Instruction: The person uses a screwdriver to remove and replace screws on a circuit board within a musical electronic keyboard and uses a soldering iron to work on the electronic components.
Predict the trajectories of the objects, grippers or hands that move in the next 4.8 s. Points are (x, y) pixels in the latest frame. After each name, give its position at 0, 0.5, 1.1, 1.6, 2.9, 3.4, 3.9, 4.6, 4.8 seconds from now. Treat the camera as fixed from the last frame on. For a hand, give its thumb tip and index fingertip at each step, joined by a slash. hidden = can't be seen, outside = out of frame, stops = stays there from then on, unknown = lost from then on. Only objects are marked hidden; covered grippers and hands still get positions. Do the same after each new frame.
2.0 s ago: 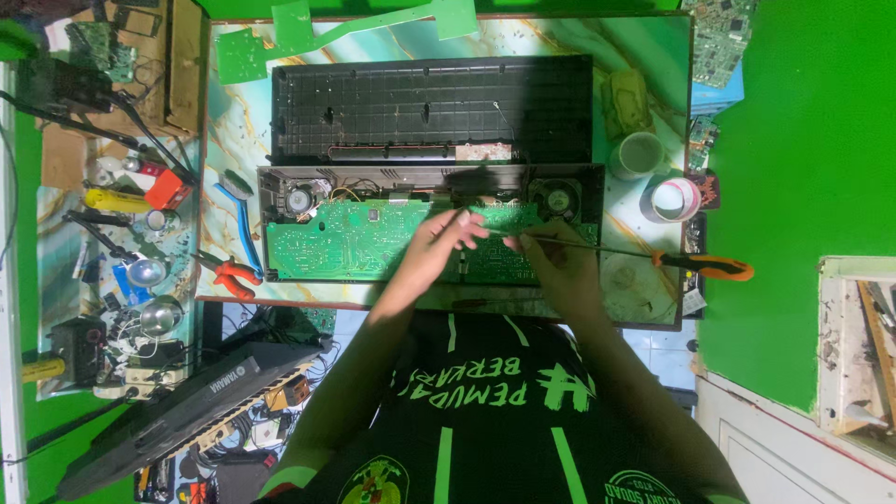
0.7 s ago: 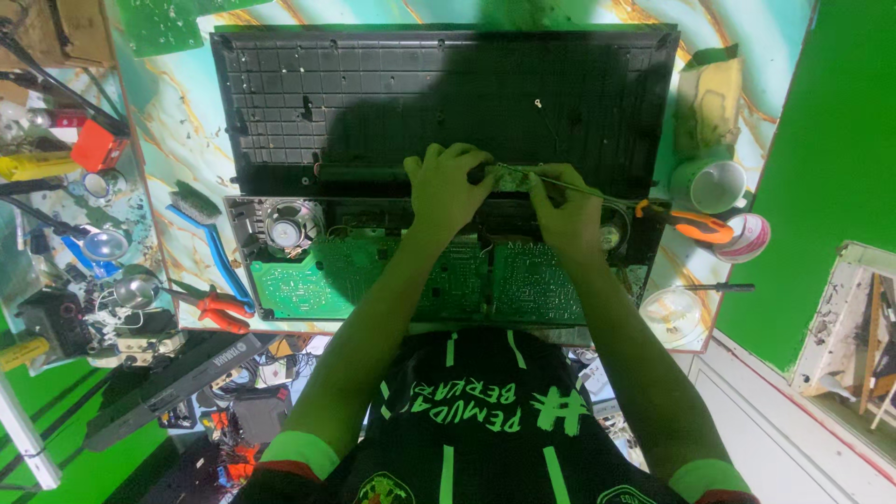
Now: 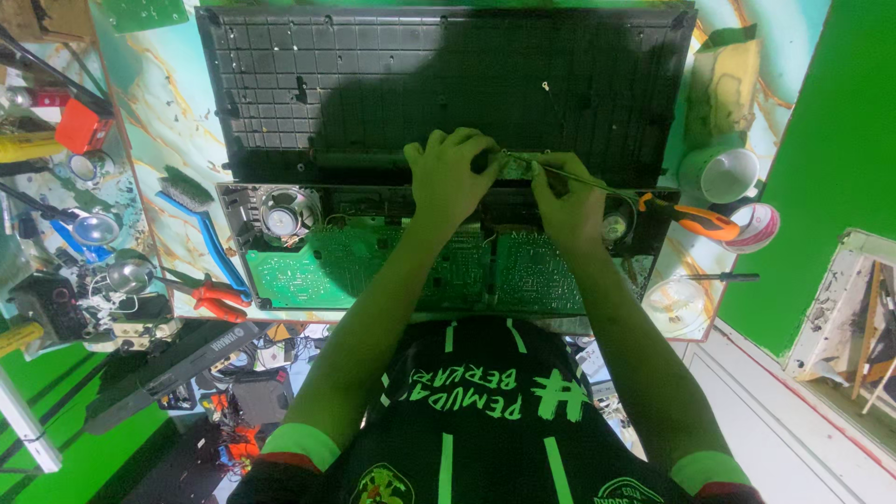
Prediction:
long screwdriver with orange and black handle: (643, 202) (640, 201) (634, 203) (634, 203) (555, 202) (542, 205) (542, 213) (535, 215) (532, 216)
left hand: (500, 163)/(491, 149) (498, 165)/(490, 145) (502, 163)/(497, 148) (499, 169)/(497, 149) (496, 163)/(493, 146) (514, 202)/(510, 150) (535, 222)/(553, 193) (529, 206)/(543, 179) (530, 203)/(546, 179)
right hand: (533, 170)/(538, 161) (533, 170)/(538, 161) (532, 169)/(536, 159) (532, 170)/(536, 158) (521, 182)/(522, 164) (503, 195)/(504, 156) (524, 213)/(541, 150) (535, 232)/(551, 205) (546, 243)/(539, 207)

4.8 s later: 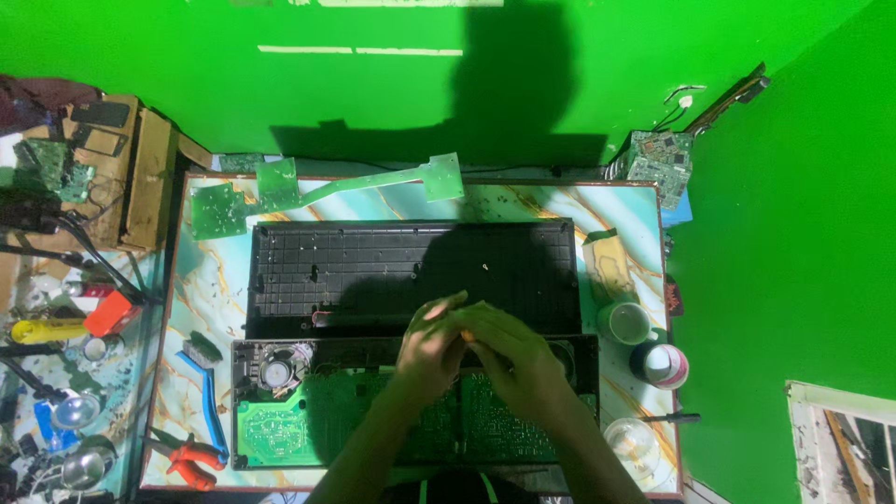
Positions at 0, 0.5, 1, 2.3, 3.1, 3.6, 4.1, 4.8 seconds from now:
long screwdriver with orange and black handle: (468, 336) (466, 335) (482, 323) (468, 326) (474, 331) (473, 336) (475, 339) (463, 352)
right hand: (474, 349)/(464, 321) (468, 351)/(462, 316) (478, 325)/(474, 305) (463, 331)/(461, 315) (468, 347)/(466, 318) (474, 357)/(469, 320) (472, 351)/(467, 327) (458, 363)/(443, 339)

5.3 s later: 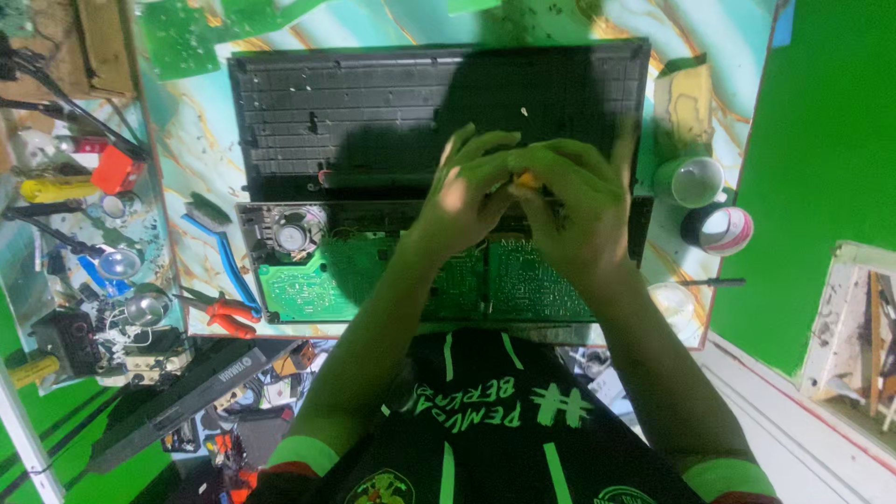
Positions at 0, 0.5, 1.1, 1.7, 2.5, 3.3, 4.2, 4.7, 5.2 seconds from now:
long screwdriver with orange and black handle: (525, 181) (522, 188) (522, 195) (512, 198) (426, 185) (460, 192) (459, 194) (488, 214) (550, 346)
left hand: (519, 186)/(528, 157) (515, 197)/(526, 177) (510, 198)/(516, 185) (500, 197)/(506, 193) (444, 184)/(443, 184) (475, 190)/(476, 174) (477, 188)/(481, 164) (489, 220)/(485, 214) (469, 386)/(474, 374)
right hand: (513, 185)/(519, 162) (515, 192)/(512, 167) (505, 205)/(507, 177) (496, 197)/(495, 183) (520, 203)/(521, 182) (538, 182)/(535, 159) (537, 183)/(535, 160) (530, 224)/(535, 195) (535, 328)/(531, 329)

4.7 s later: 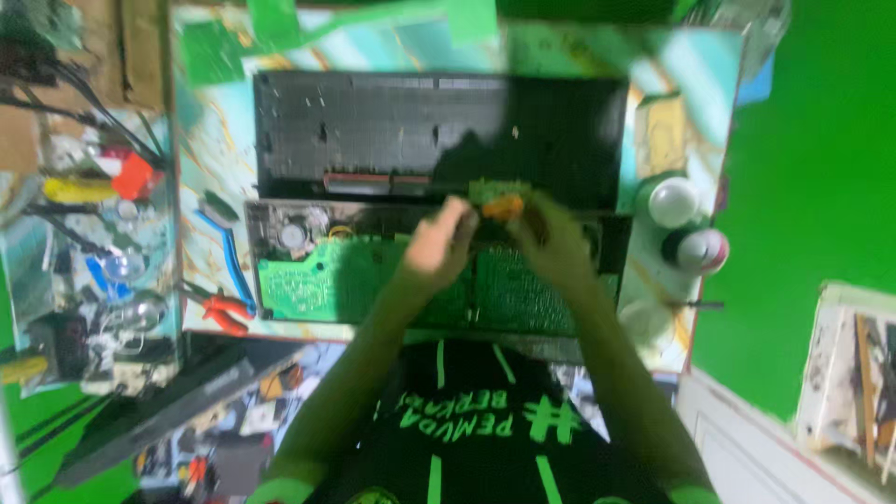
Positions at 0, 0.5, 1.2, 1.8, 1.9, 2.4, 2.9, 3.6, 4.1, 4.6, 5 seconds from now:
long screwdriver with orange and black handle: (476, 214) (525, 331) (304, 452) (245, 432) (242, 419) (194, 329) (128, 205) (229, 158) (230, 149) (244, 147) (200, 141)
left hand: (475, 216)/(472, 210) (446, 362)/(452, 352) outside/(233, 497) (190, 475)/(199, 462) (184, 462)/(197, 450) (171, 365)/(185, 358) (128, 216)/(144, 245) (226, 172)/(240, 174) (223, 165)/(237, 165) (236, 160)/(246, 159) (190, 158)/(212, 159)
right hand: (515, 228)/(521, 202) (514, 318)/(510, 320) (327, 420)/(320, 421) (258, 427)/(258, 415) (258, 417)/(256, 400) (211, 341)/(214, 332) (194, 240)/(202, 236) (226, 156)/(237, 154) (233, 157)/(244, 156) (239, 174)/(242, 160) (243, 184)/(248, 165)

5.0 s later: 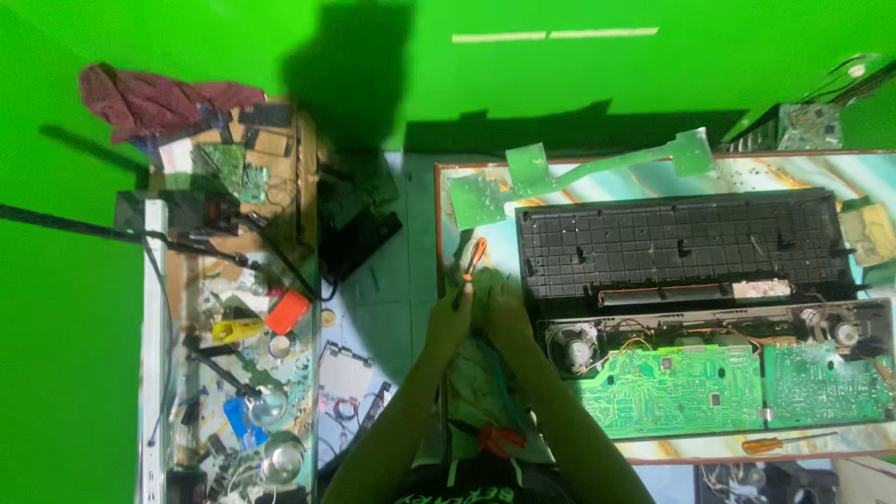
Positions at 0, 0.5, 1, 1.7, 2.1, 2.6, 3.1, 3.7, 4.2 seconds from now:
long screwdriver with orange and black handle: (468, 276) (526, 390) (697, 494) (792, 486) (796, 453) (866, 409) (820, 301) (792, 276) (783, 269)
left hand: (467, 291)/(468, 291) (501, 389)/(509, 365) (685, 493)/(684, 478) (767, 471)/(762, 477) (788, 446)/(790, 454) (834, 402)/(834, 407) (833, 315)/(819, 333) (788, 276)/(782, 269) (784, 267)/(775, 268)
right hand: (491, 310)/(493, 293) (540, 394)/(536, 388) (704, 503)/(696, 495) outside (804, 469)/(799, 454) (895, 423)/(879, 402) (854, 318)/(846, 306) (786, 287)/(781, 277) (793, 281)/(782, 273)

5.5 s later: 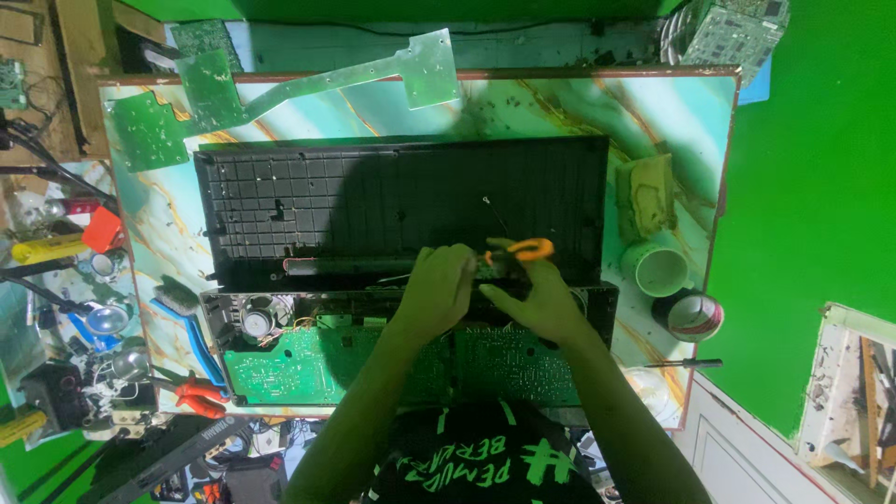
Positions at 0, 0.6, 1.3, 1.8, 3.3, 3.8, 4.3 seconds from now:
long screwdriver with orange and black handle: (487, 256) (590, 324) (567, 352) (568, 346) (552, 326) (524, 306) (509, 291)
left hand: (472, 267)/(473, 267) (489, 267)/(488, 231) (494, 264)/(491, 250) (492, 262)/(491, 249) (492, 262)/(490, 248) (494, 270)/(491, 249) (490, 268)/(494, 256)
right hand: (490, 287)/(494, 249) (536, 290)/(530, 275) (526, 309)/(526, 294) (529, 310)/(527, 290) (518, 298)/(514, 283) (504, 306)/(511, 270) (520, 366)/(523, 287)

